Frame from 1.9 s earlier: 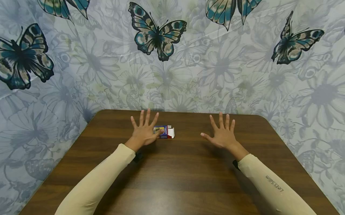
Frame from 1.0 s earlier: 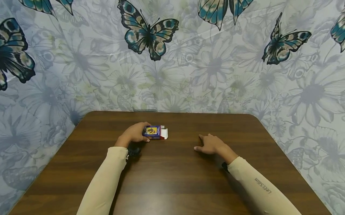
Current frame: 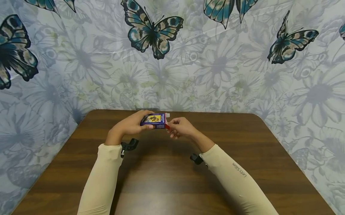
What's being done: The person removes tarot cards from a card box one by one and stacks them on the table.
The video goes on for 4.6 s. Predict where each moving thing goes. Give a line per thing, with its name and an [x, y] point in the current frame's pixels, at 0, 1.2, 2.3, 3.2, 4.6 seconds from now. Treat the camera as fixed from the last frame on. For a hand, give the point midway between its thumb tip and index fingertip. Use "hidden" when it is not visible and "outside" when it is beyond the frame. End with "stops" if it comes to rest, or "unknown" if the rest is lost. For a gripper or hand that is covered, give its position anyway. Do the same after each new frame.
white tarot card with thin wand: hidden [173, 120] [193, 137] stops
right hand: [167, 127] [182, 122] [196, 131] [183, 120] [179, 120]

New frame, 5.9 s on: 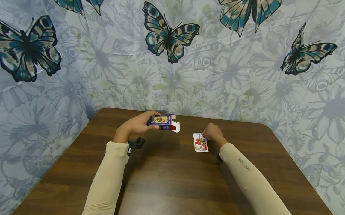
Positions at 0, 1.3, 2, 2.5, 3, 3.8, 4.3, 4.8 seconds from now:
tarot card with orange wheel: hidden hidden [177, 122] [194, 127] [201, 140] [199, 143] stops
right hand: [204, 136] [173, 130] [184, 125] [199, 122] [203, 133] [185, 122] [173, 131] [177, 130]

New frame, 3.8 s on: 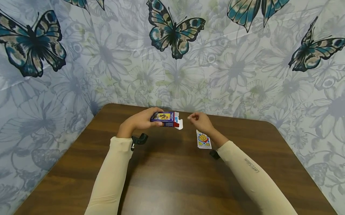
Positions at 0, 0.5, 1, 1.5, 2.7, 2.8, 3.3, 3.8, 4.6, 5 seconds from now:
blue tarot card with cups and dark silhouette: hidden hidden [178, 120] [183, 121] [204, 137] [204, 138] [201, 140] stops
right hand: [189, 119] [176, 128] [181, 127] [190, 125] [207, 127] [207, 130] [205, 132] [183, 121] [176, 127] [182, 125]

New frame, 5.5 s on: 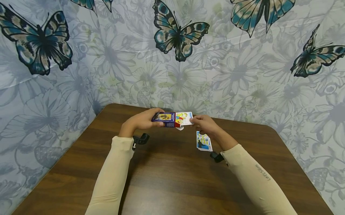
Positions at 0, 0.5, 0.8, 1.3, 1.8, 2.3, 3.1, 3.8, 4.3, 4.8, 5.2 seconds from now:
purple tarot card box: [165, 119] [165, 119] [165, 119] [165, 119] [165, 120] [171, 125] [177, 124] [175, 124] [175, 123] stops
yellow tarot card with colorful figure: [183, 119] [195, 117] [203, 129] [203, 140] [206, 143] stops
pale blue and yellow tarot card: hidden hidden hidden hidden hidden hidden hidden hidden [192, 124] [196, 122] [205, 119]
left hand: [164, 119] [164, 119] [163, 119] [164, 119] [164, 121] [170, 124] [175, 124] [174, 123] stops
right hand: [190, 123] [201, 114] [206, 121] [206, 133] [202, 129] [185, 128] [188, 132] [187, 132] [191, 132] [200, 125] [209, 118]

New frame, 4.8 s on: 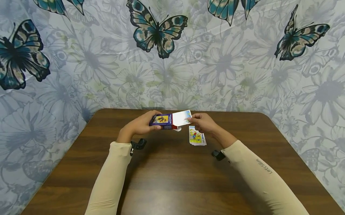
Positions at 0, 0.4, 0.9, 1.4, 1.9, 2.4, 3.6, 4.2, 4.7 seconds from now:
pale blue and yellow tarot card: [182, 118] [192, 115] [196, 131] [196, 134] [195, 137] [195, 137] [195, 137] hidden hidden
tarot card with red-winged white figure: hidden hidden hidden hidden hidden [174, 121] [182, 116] [196, 130] [195, 135]
right hand: [189, 121] [198, 113] [198, 123] [196, 124] [178, 122] [176, 129] [192, 116] [198, 121] [197, 128]

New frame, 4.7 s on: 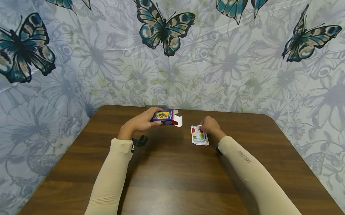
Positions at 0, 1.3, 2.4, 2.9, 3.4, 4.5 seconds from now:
tarot card with red-robed figure: hidden hidden [183, 115] [199, 126] [199, 134] [197, 136]
right hand: [201, 128] [175, 127] [192, 117] [201, 117] [200, 127] [176, 125]

